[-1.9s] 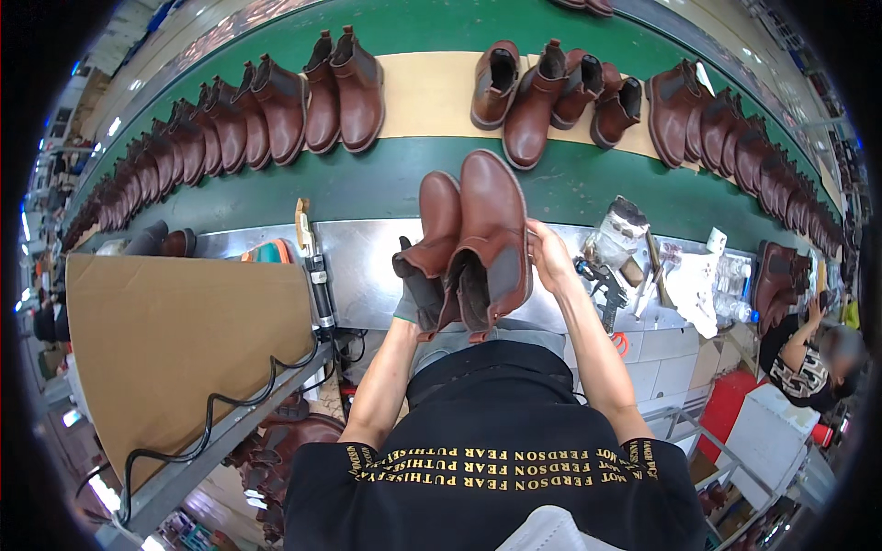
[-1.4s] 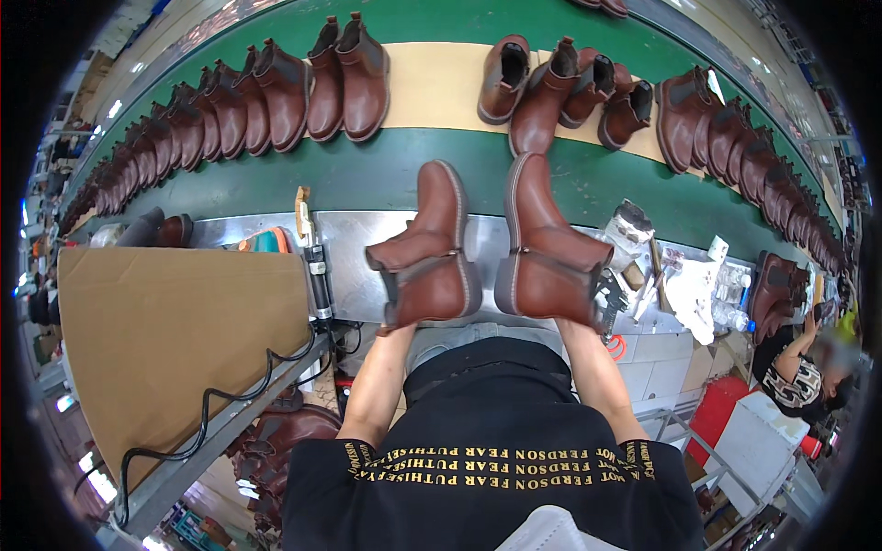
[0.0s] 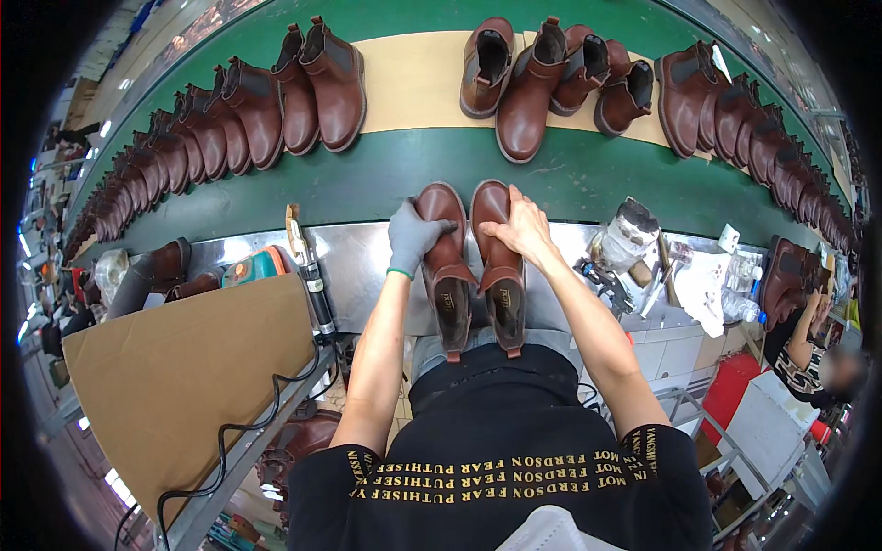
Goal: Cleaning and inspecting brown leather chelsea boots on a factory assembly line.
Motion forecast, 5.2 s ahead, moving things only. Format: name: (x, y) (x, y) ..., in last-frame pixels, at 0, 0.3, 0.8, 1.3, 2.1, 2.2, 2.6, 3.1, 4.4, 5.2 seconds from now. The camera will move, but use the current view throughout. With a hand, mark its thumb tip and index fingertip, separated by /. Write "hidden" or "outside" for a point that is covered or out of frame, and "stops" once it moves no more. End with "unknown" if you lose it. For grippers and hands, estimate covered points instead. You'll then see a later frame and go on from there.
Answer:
brown leather chelsea boot: (445, 262) (440, 266) (437, 269) (460, 262) (486, 263) (486, 266) (498, 271) (502, 272) hidden (477, 253)
brown leather chelsea boot: (500, 262) (517, 263) (555, 265) (516, 258) (531, 257) (534, 265) (550, 266) (555, 267) hidden (529, 256)
spray gun with taped cup: (616, 258) (616, 258) (616, 258) (616, 258) (596, 251) (599, 235) (624, 237) (653, 269) (634, 239) (654, 246)
left hand: (455, 226)/(416, 205) (441, 226)/(420, 204) (440, 227)/(426, 190) (457, 205)/(473, 198) (493, 219)/(507, 205) (492, 218)/(508, 207) (505, 212)/(522, 199) (508, 214)/(526, 200) unknown
right hand: (483, 230)/(517, 188) (506, 223)/(510, 191) (543, 224)/(557, 176) (514, 242)/(551, 198) (565, 338)/(576, 304) (568, 325)/(575, 294) (582, 332)/(594, 295) (595, 343)/(604, 364) (598, 316)/(607, 306) (607, 301)/(616, 327)

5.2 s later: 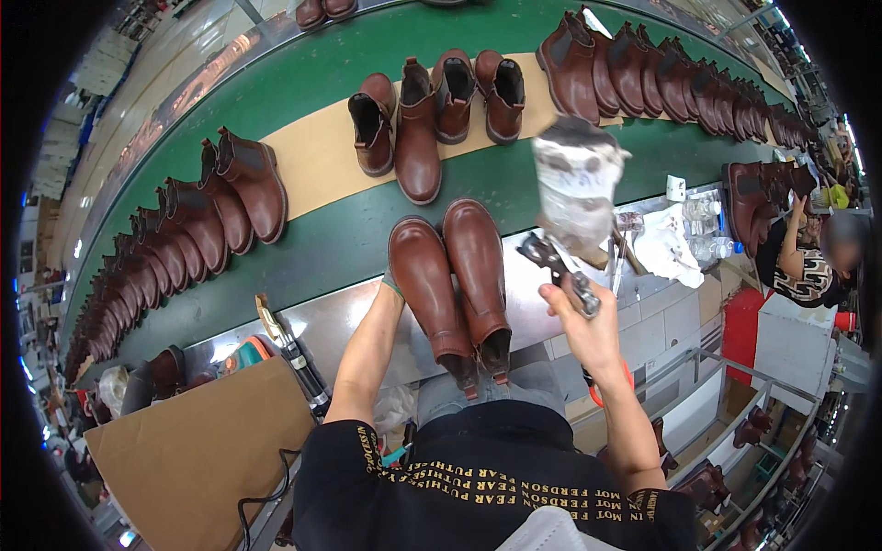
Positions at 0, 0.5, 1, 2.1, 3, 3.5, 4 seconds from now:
brown leather chelsea boot: (430, 293) (434, 301) (434, 284) (423, 270) (395, 253) (379, 278) (418, 279)
brown leather chelsea boot: (480, 280) (481, 286) (482, 271) (480, 254) (447, 237) (436, 294) (444, 321)
spray gun with taped cup: (571, 227) (570, 230) (560, 231) (558, 216) (537, 262) (541, 236) (568, 251)
left hand: (413, 214)/(444, 214) (400, 210)/(436, 211) (417, 310)/(417, 308) (406, 306)/(445, 254) (377, 286)/(415, 237) (402, 325)/(374, 285) (364, 290)/(396, 267)
right hand: (548, 297)/(567, 318) (546, 271)/(560, 286) (513, 296)/(519, 277) (541, 266)/(551, 264) (528, 368)/(537, 321) (528, 284)/(538, 268) (446, 318)/(436, 305)

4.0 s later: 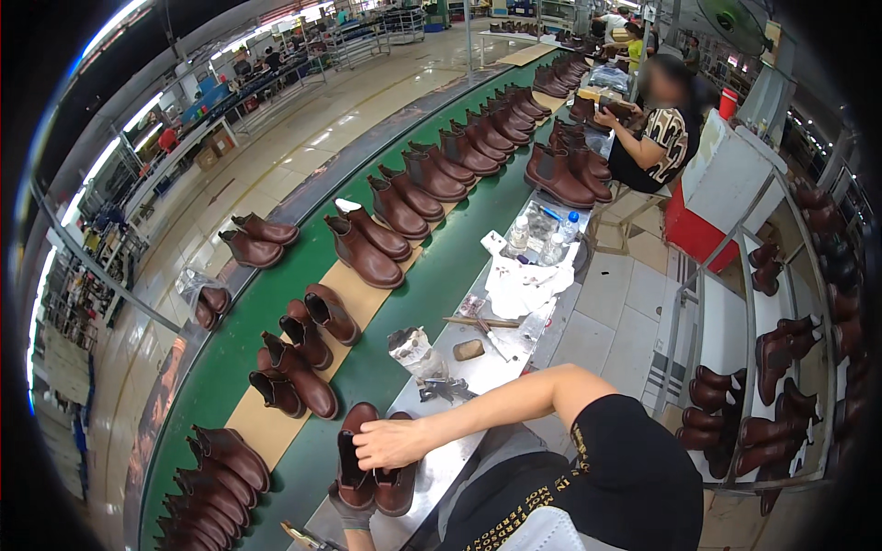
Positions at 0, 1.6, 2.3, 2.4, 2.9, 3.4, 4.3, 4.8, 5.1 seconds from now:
brown leather chelsea boot: (357, 455) hidden hidden (308, 428) (311, 431) (315, 435) (255, 430) stops
brown leather chelsea boot: (395, 471) hidden hidden (307, 467) (289, 463) (310, 471) (242, 451) stops
spray gun with taped cup: (427, 369) (371, 377) (302, 409) (299, 397) (309, 443) (344, 387) (489, 349) (426, 359) (426, 359)
right hand: (384, 467)/(369, 462) (406, 426)/(401, 415) (349, 460)/(335, 438) (342, 452)/(329, 428) (361, 489)/(339, 462) (379, 444)/(379, 435) (512, 378)/(515, 361) (266, 347)/(265, 346) (251, 340)/(256, 340)

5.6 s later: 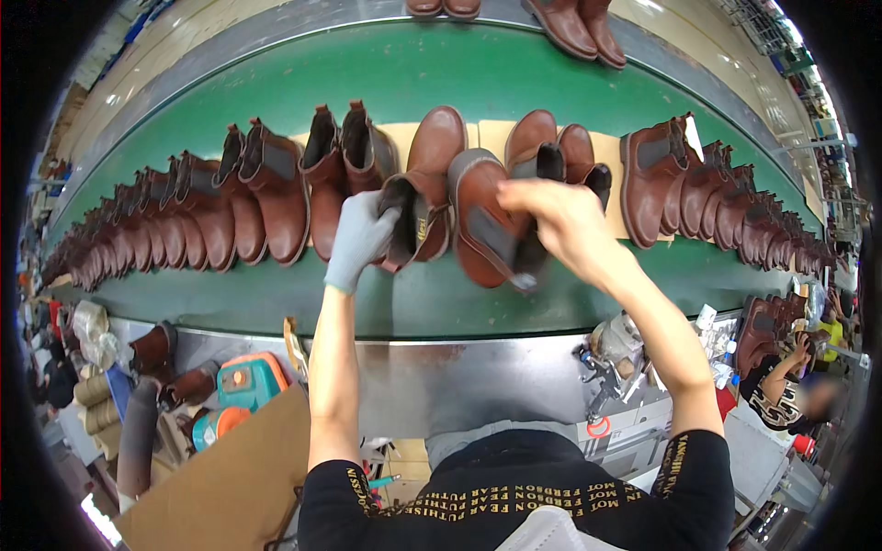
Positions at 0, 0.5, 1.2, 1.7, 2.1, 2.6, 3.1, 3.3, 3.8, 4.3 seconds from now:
brown leather chelsea boot: (425, 186) (457, 381) (514, 364) (481, 401) (479, 393) (477, 385) (475, 378) (477, 375) (474, 390) hidden
brown leather chelsea boot: (491, 220) (521, 370) (532, 309) (521, 381) (520, 368) (559, 372) (533, 364) (522, 362) (526, 375) hidden
left hand: (399, 209)/(393, 209) (447, 414)/(441, 400) (431, 372)/(476, 363) (464, 379)/(504, 360) unknown
right hand: (538, 215)/(513, 202) (550, 461)/(534, 461) (559, 351)/(539, 347) (580, 376)/(554, 377) (554, 363)/(535, 362) (564, 376)/(550, 352) (559, 363)/(552, 341) (515, 351)/(547, 308) (521, 347)/(552, 309) (564, 388)/(609, 356)

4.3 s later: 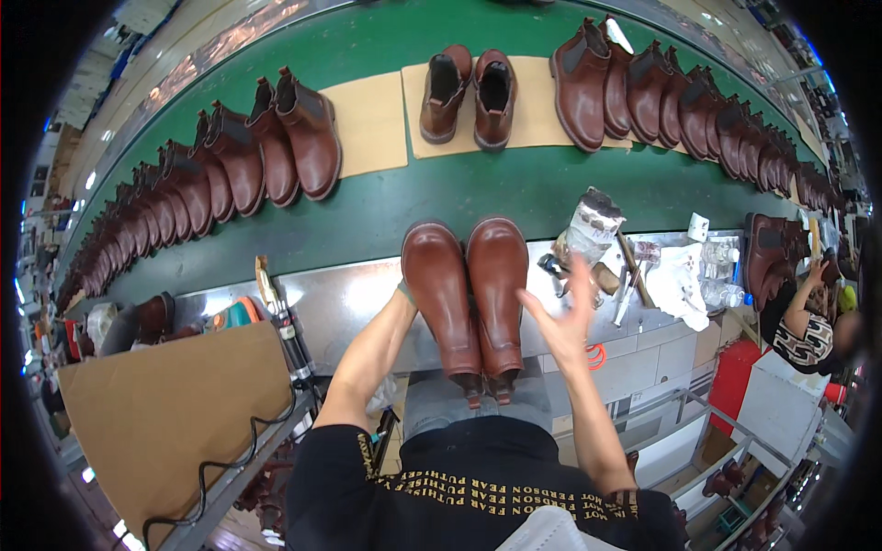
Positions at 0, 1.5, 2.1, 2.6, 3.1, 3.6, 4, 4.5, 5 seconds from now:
brown leather chelsea boot: hidden hidden hidden hidden hidden (457, 286) (461, 266) (445, 253) (417, 239)
brown leather chelsea boot: hidden hidden hidden hidden hidden (505, 283) (516, 263) (505, 252) (479, 233)
spray gun with taped cup: (586, 241) (570, 239) (597, 258) (618, 225) (613, 252) (588, 249) (588, 249) (588, 249) (612, 265)
right hand: (524, 295)/(573, 256) (529, 320)/(537, 323) (563, 342)/(571, 319) (573, 278)/(581, 301) (575, 290)/(581, 302) (572, 307)/(594, 303) (548, 289)/(532, 282) (534, 293)/(522, 283) (575, 312)/(566, 311)

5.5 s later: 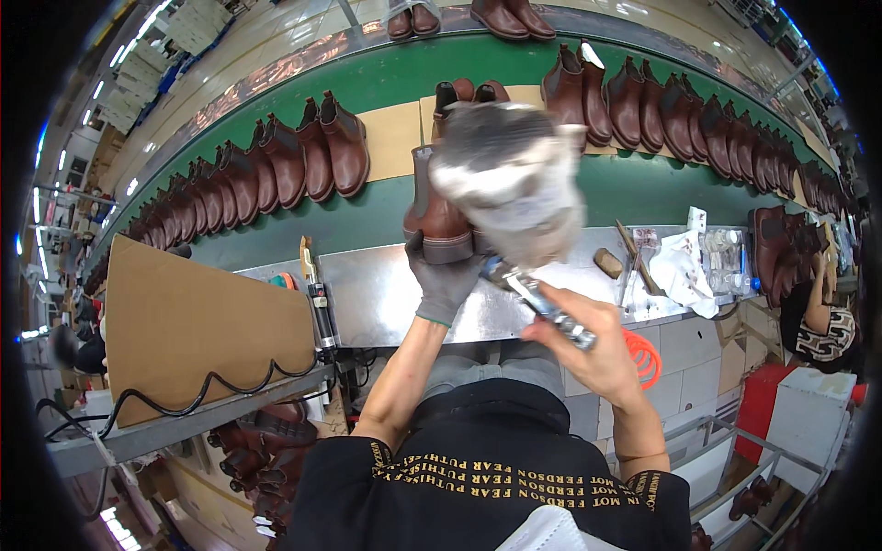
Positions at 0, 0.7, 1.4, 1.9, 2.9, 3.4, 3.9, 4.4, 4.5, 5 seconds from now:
brown leather chelsea boot: (437, 207) (435, 191) (429, 234) (501, 226) (435, 165) (420, 172) (407, 161) (412, 133) (420, 132) (425, 128)
brown leather chelsea boot: (481, 196) (483, 185) (474, 256) (431, 229) (412, 211) (374, 208) (364, 195) (375, 143) (386, 136) (390, 135)
spray gun with taped cup: (515, 227) (581, 222) (576, 202) (576, 202) (483, 205) (507, 198) (506, 169) (594, 254) (593, 255) (581, 230)
left hand: (412, 231)/(451, 198) (415, 215)/(459, 185) (450, 264)/(453, 239) (513, 274)/(518, 233) (468, 218)/(466, 191) (429, 216)/(428, 193) (409, 203)/(410, 186) (392, 135)/(396, 124) (398, 135)/(402, 124) (357, 114)/(355, 98)
right hand: (528, 336)/(532, 283) (565, 321)/(576, 279) (546, 254)/(540, 215) (454, 171)/(474, 168) (494, 286)/(495, 269) (504, 286)/(506, 257) (494, 244)/(499, 233) (580, 303)/(596, 292) (588, 303)/(612, 292) (604, 254)/(632, 232)

